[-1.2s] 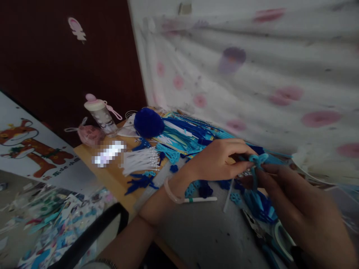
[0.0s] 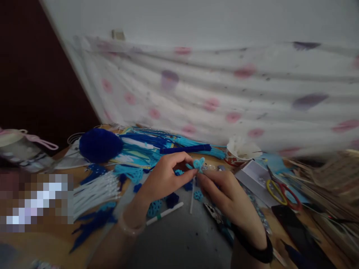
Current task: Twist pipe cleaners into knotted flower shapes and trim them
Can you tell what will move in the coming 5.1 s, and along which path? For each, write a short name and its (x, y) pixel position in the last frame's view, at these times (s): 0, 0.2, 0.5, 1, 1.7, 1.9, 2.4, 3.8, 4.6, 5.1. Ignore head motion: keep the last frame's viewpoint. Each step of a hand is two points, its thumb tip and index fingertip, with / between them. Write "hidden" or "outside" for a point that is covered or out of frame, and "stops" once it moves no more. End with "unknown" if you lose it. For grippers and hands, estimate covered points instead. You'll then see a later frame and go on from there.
light blue pipe cleaner: (197, 166) (199, 165) (194, 160) (198, 157) (207, 160) (206, 159) (205, 157) (194, 163) (195, 165) (201, 158)
left hand: (199, 170)/(198, 170) (197, 170)/(198, 168) (199, 166)/(193, 165) (193, 154)/(195, 166) (199, 170)/(200, 174) (194, 174)/(206, 175) (198, 157)/(196, 162) (190, 160)/(184, 171) (195, 161)/(190, 171) (192, 158)/(194, 161)
right hand: (197, 174)/(210, 195) (198, 172)/(208, 196) (202, 165)/(205, 180) (202, 164)/(197, 172) (204, 159)/(209, 179) (204, 158)/(210, 179) (203, 160)/(202, 175) (196, 170)/(194, 174) (202, 166)/(197, 172) (215, 164)/(200, 162)

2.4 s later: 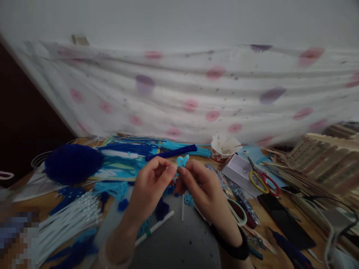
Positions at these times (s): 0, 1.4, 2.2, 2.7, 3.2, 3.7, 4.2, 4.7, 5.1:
light blue pipe cleaner: (182, 163) (172, 170) (173, 172) (177, 165) (178, 166) (182, 169) (176, 168) (178, 182) (181, 190)
left hand: (175, 164)/(173, 169) (167, 169)/(162, 181) (173, 168)/(168, 180) (168, 167)/(170, 169) (169, 165)/(170, 166) (174, 166)/(174, 175) (184, 173)/(183, 189) (171, 175)/(180, 177) (176, 191)/(182, 195)
right hand: (179, 167)/(181, 183) (176, 178)/(174, 182) (180, 173)/(177, 179) (190, 169)/(176, 169) (194, 163)/(187, 150) (176, 177)/(181, 183) (182, 169)/(176, 172) (181, 177)/(180, 182) (180, 190)/(184, 193)

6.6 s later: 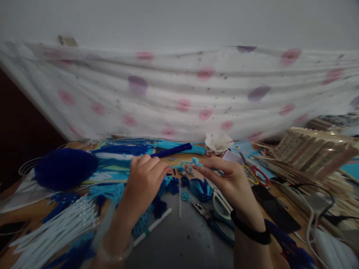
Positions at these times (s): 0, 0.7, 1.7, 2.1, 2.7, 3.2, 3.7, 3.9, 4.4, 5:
light blue pipe cleaner: (185, 164) (181, 173) (200, 174) (193, 165) (175, 170) (215, 151) (217, 159) (225, 161) (218, 175) (213, 175)
left hand: (171, 165)/(166, 173) (166, 166)/(167, 157) (183, 188)/(169, 206) (155, 191)/(150, 205) (164, 171)/(156, 182) (197, 180)/(191, 183) (214, 193)/(207, 200) (209, 192)/(199, 192) (208, 200)/(200, 198) (197, 194)/(196, 207)
right hand: (196, 168)/(193, 170) (203, 159)/(202, 177) (218, 139)/(228, 163) (237, 140)/(243, 162) (199, 166)/(192, 151) (239, 142)/(223, 162) (239, 143)/(227, 160) (251, 141)/(232, 159) (237, 152)/(231, 145) (236, 151)/(224, 151)

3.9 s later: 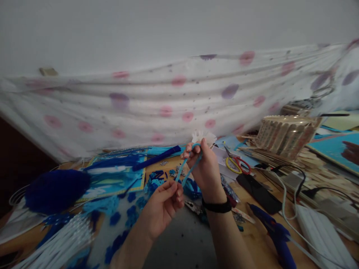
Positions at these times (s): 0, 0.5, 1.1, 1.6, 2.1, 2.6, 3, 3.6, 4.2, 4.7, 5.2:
light blue pipe cleaner: (192, 155) (187, 168) (184, 169) (172, 178) (169, 174) (176, 172) (187, 167) (168, 159) (165, 171) (162, 155) (166, 189)
left hand: (183, 185)/(177, 187) (180, 191)/(179, 192) (176, 189)/(176, 202) (173, 159)/(181, 160) (178, 160)/(181, 162) (182, 159)/(180, 176) (184, 165)/(184, 170) (172, 153)/(169, 162) (165, 156)/(175, 167) (165, 156)/(163, 166) (165, 169)/(173, 173)
right hand: (205, 135)/(197, 153) (194, 146)/(192, 141) (192, 145)/(188, 147) (176, 154)/(174, 154) (178, 160)/(178, 163) (184, 168)/(183, 167) (187, 172)/(187, 170) (182, 155)/(168, 148) (201, 143)/(167, 150) (177, 162)/(158, 153) (178, 153)/(160, 159)

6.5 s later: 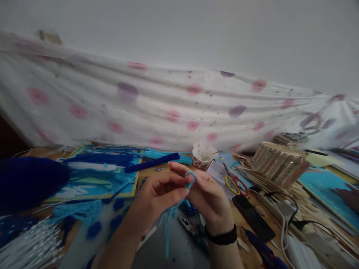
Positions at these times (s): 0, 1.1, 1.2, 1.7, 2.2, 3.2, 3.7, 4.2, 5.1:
light blue pipe cleaner: (186, 187) (191, 185) (189, 187) (184, 169) (193, 203) (171, 216) (172, 215) (172, 217) (174, 194)
left hand: (189, 189)/(190, 182) (188, 176)/(191, 180) (193, 183)/(193, 185) (181, 179)/(186, 176) (199, 188)/(200, 197) (197, 194)/(189, 205) (196, 192)/(191, 200) (198, 192)/(190, 196) (183, 176)/(188, 178)
right hand: (198, 177)/(187, 178) (211, 170)/(203, 170) (203, 171)/(192, 172) (199, 168)/(180, 167) (201, 166)/(188, 183) (192, 186)/(198, 185) (195, 181)/(181, 184) (196, 180)/(186, 185) (174, 185)/(180, 187)

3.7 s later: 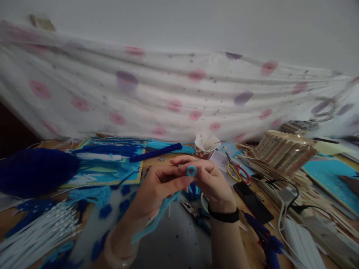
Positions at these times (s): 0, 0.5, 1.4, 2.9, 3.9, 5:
light blue pipe cleaner: (173, 197) (173, 199) (176, 180) (175, 180) (184, 176) (179, 169)
left hand: (196, 177)/(191, 184) (198, 177)/(190, 181) (184, 163)/(189, 165) (183, 162)/(178, 165) (185, 165)/(182, 170) (185, 172)/(180, 174)
right hand: (196, 167)/(181, 170) (196, 166)/(186, 171) (175, 172)/(181, 173) (179, 172)/(180, 173) (187, 158)/(186, 164) (182, 174)/(178, 169)

